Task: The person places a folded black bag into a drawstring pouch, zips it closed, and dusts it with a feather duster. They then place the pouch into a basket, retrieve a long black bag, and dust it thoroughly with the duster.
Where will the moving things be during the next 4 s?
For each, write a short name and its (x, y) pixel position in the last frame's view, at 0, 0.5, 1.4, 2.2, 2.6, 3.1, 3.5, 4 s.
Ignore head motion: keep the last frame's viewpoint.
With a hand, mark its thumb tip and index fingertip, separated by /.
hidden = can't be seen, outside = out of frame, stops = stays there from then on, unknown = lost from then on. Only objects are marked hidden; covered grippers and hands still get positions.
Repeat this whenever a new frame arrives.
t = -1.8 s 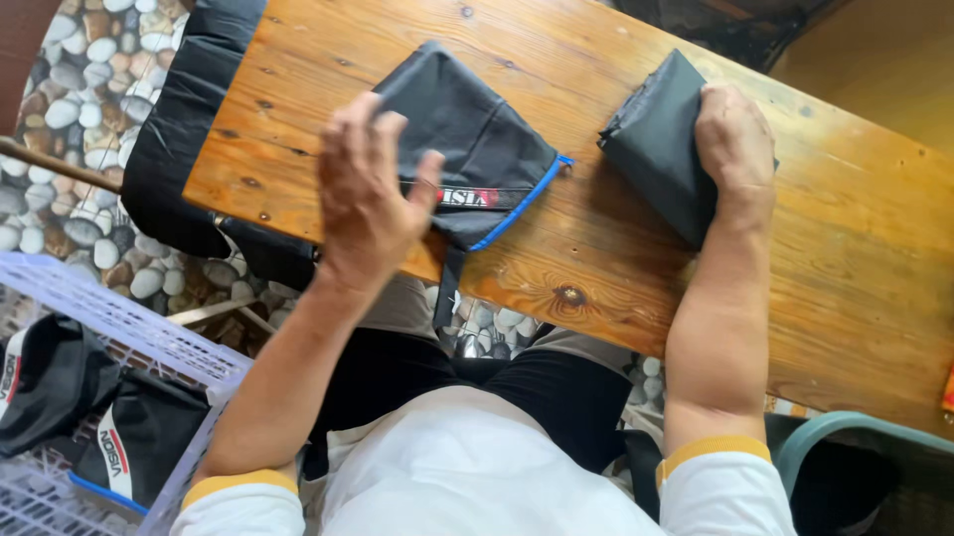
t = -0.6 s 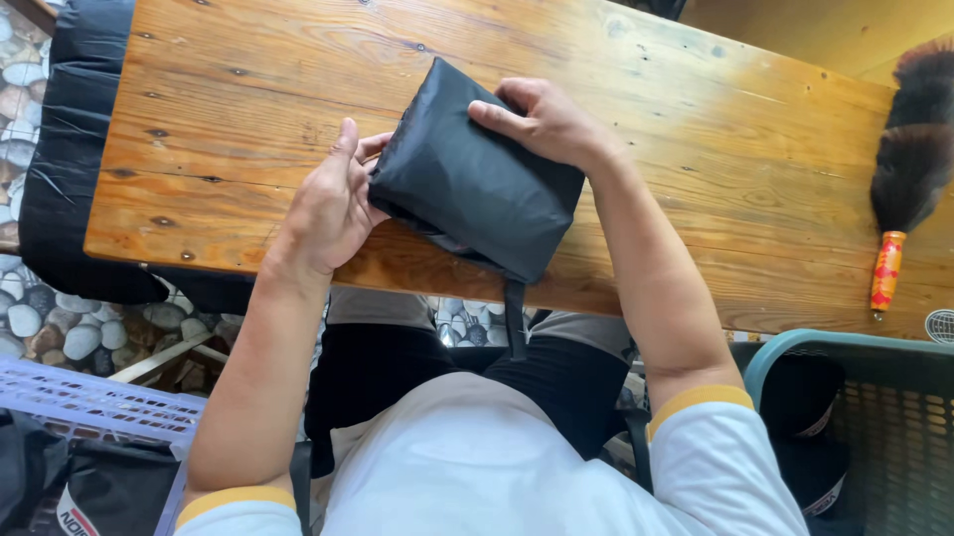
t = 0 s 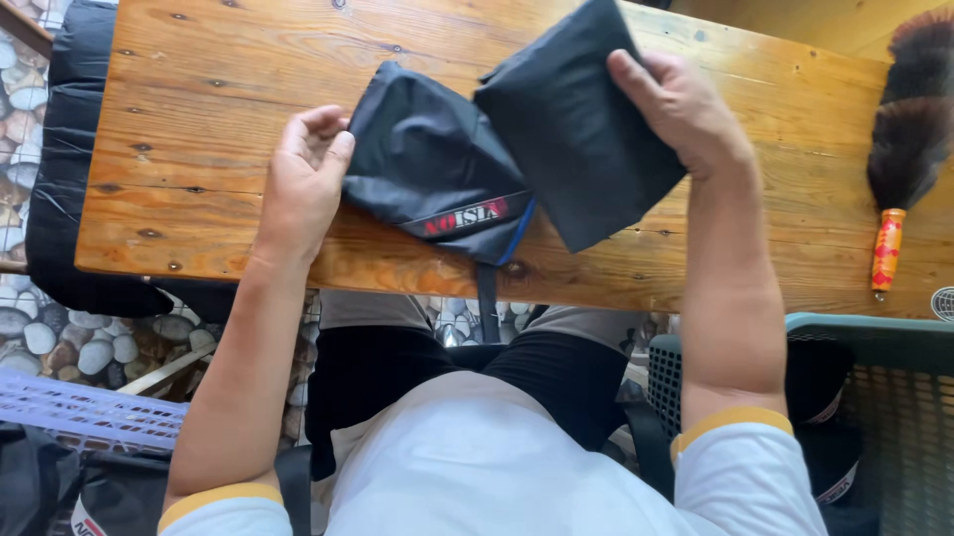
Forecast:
black pouch with blue zipper: (435, 164) (425, 153) (476, 77) (499, 21) (484, 17) (460, 17) (450, 37) (450, 43)
folded black bag: (581, 131) (684, 171) (689, 176) (619, 160) (602, 157) (579, 159) (568, 153) (567, 155)
left hand: (349, 136)/(340, 113) (557, 180)/(514, 110) (542, 32)/(537, 2) (591, 73)/(582, 33) (582, 78)/(582, 41) (551, 77)/(560, 64) (529, 79)/(525, 84) (524, 81)/(523, 78)
right hand: (613, 58)/(597, 78) (717, 114)/(714, 123) (710, 186)/(750, 121) (631, 169)/(681, 99) (605, 152)/(623, 93) (577, 144)/(574, 92) (572, 137)/(555, 80) (566, 129)/(552, 80)

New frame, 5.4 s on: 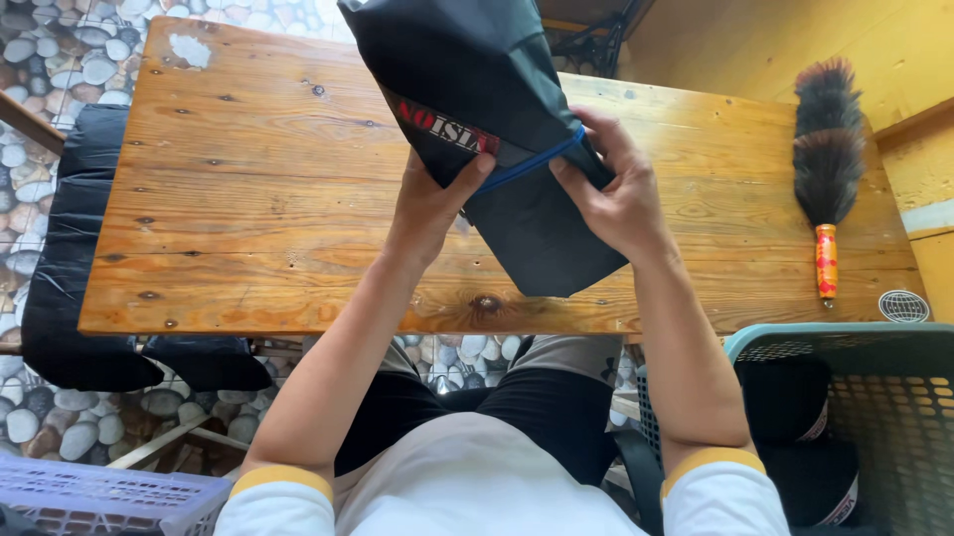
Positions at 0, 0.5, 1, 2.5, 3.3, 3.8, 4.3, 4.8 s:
black pouch with blue zipper: (465, 82) (456, 96) (375, 73) (416, 104) (395, 125) (453, 109) (482, 139) (522, 164)
folded black bag: (540, 220) (532, 234) (510, 187) (530, 223) (548, 257) (528, 249) (533, 268) (549, 286)
left hand: (490, 161)/(454, 116) (503, 174)/(474, 149) (438, 129)/(407, 110) (400, 166)/(264, 108) (516, 247)/(525, 170) (482, 172)/(431, 127) (504, 204)/(464, 175) (529, 249)/(489, 215)
right hand: (556, 162)/(570, 108) (549, 168)/(570, 120) (602, 226)/(547, 165) (557, 234)/(572, 196) (559, 250)/(560, 213) (551, 235)/(556, 221) (548, 240)/(581, 213) (544, 266)/(552, 237)

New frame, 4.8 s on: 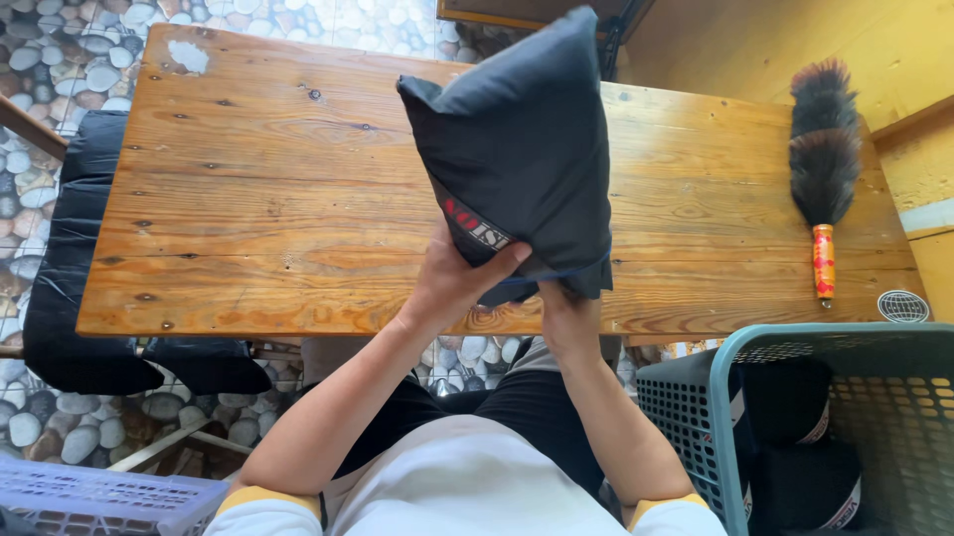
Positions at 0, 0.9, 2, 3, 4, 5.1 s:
black pouch with blue zipper: (514, 164) (477, 162) (524, 210) (570, 233) (557, 231) (547, 224)
folded black bag: (544, 286) hidden hidden hidden (553, 192) hidden
left hand: (522, 249)/(482, 215) (496, 240)/(464, 219) (521, 204)/(488, 154) (513, 252)/(515, 204) (556, 211)/(559, 178) (545, 205)/(546, 180)
right hand: (539, 266)/(546, 237) (554, 277)/(550, 232) (575, 250)/(577, 226) (625, 223)/(644, 218) (571, 222)/(578, 203) (546, 203)/(529, 185)

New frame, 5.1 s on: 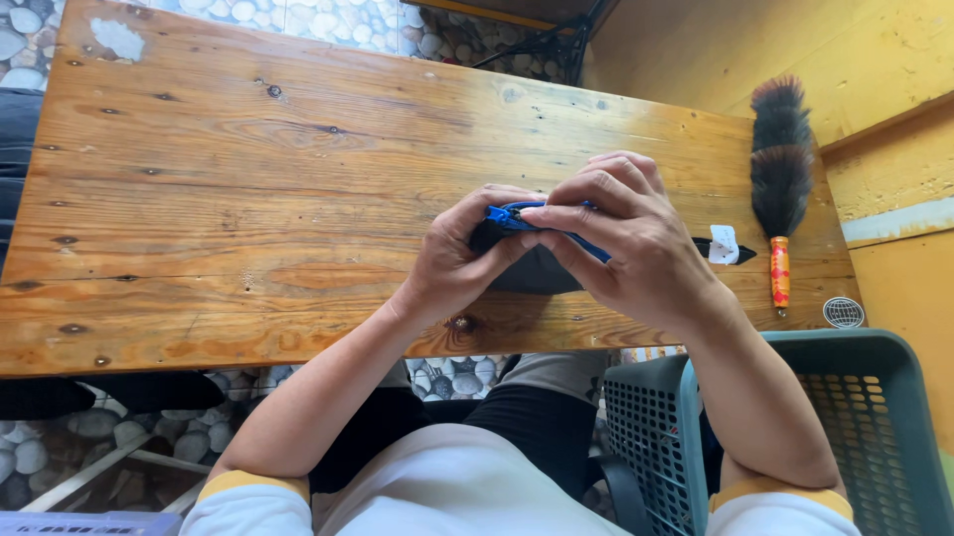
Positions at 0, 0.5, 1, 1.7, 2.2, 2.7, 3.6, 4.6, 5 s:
black pouch with blue zipper: (540, 256) (533, 259) (533, 261) (538, 260) (531, 262) (529, 262) (534, 260) (513, 258) (521, 258)
left hand: (536, 234)/(536, 207) (531, 238)/(535, 208) (524, 245)/(530, 207) (524, 246)/(535, 206) (523, 246)/(534, 207) (519, 245)/(532, 206) (516, 229)/(531, 217) (508, 235)/(518, 205) (515, 242)/(524, 223)
right hand: (540, 236)/(523, 218) (526, 233)/(519, 220) (530, 239)/(527, 216) (539, 246)/(539, 215) (524, 225)/(534, 234) (523, 225)/(551, 205) (534, 263)/(539, 207) (477, 242)/(483, 207) (469, 249)/(499, 217)

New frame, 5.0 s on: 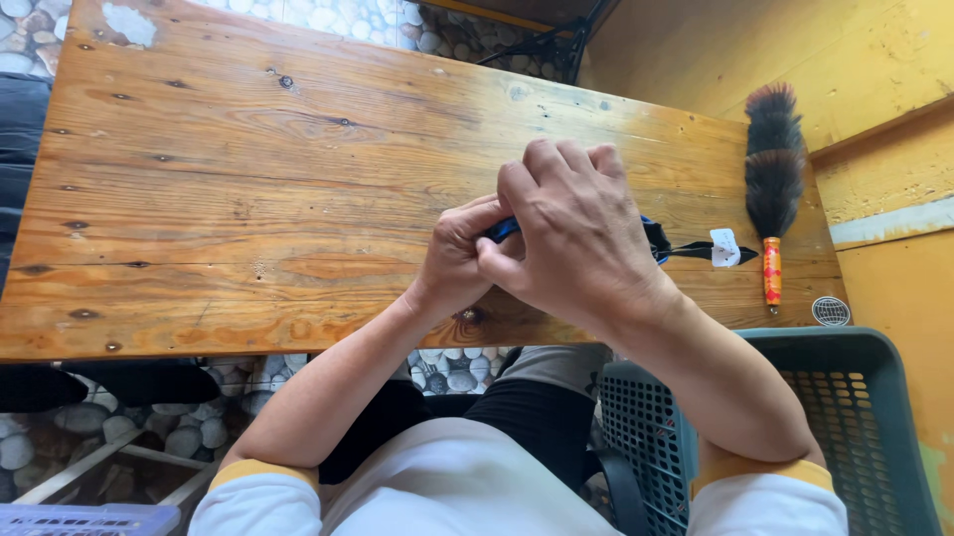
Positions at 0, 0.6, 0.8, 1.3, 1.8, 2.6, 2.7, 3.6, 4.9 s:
black pouch with blue zipper: (537, 247) (526, 250) (531, 251) (532, 237) (538, 241) (560, 240) stops
left hand: (530, 232)/(539, 214) (529, 229)/(539, 213) (530, 231)/(539, 201) (495, 196)/(513, 182) (514, 228)/(530, 187) (563, 242)/(555, 223) (571, 243)/(558, 218) (574, 222)/(546, 220) (566, 243)/(550, 219)
right hand: (487, 237)/(518, 206) (511, 197)/(539, 203) (537, 188)/(559, 201) (588, 245)/(597, 200) (572, 237)/(570, 219) (577, 244)/(586, 212) (577, 243)/(582, 214) (573, 240)/(582, 227) (572, 234)/(584, 234)

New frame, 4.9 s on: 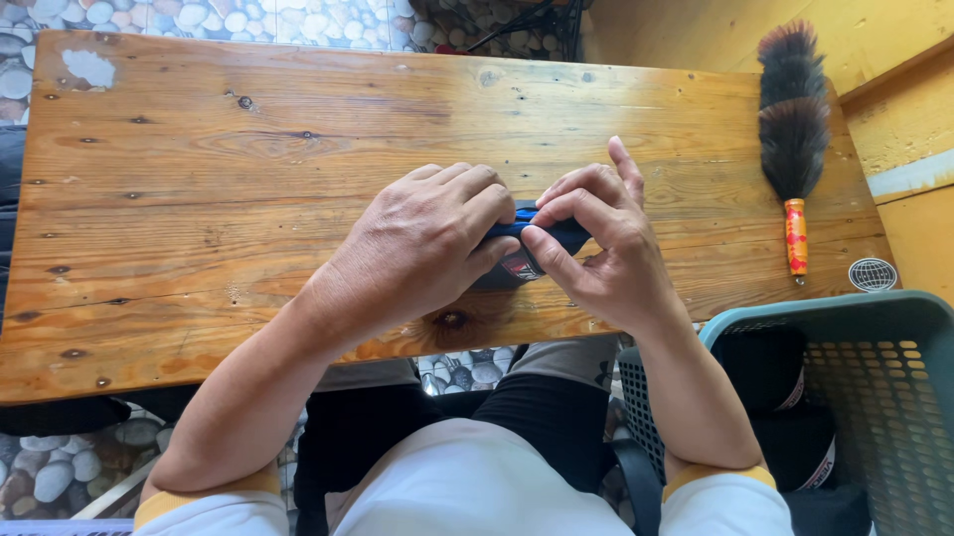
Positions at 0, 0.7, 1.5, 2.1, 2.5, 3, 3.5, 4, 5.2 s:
black pouch with blue zipper: (513, 247) (512, 252) (504, 251) (495, 253) (502, 255) (499, 254) (501, 256) (513, 258) (541, 253)
left hand: (519, 246)/(498, 222) (515, 247)/(516, 168) (499, 237)/(504, 201) (424, 208)/(447, 206) (457, 219)/(464, 204) (442, 211)/(461, 206) (466, 194)/(474, 204) (506, 202)/(526, 201) (528, 206)/(549, 202)
right hand: (525, 235)/(539, 232) (521, 237)/(516, 218) (517, 239)/(510, 220) (518, 237)/(513, 218) (519, 239)/(512, 219) (518, 236)/(512, 214) (519, 237)/(515, 215) (520, 236)/(525, 215) (570, 240)/(576, 229)

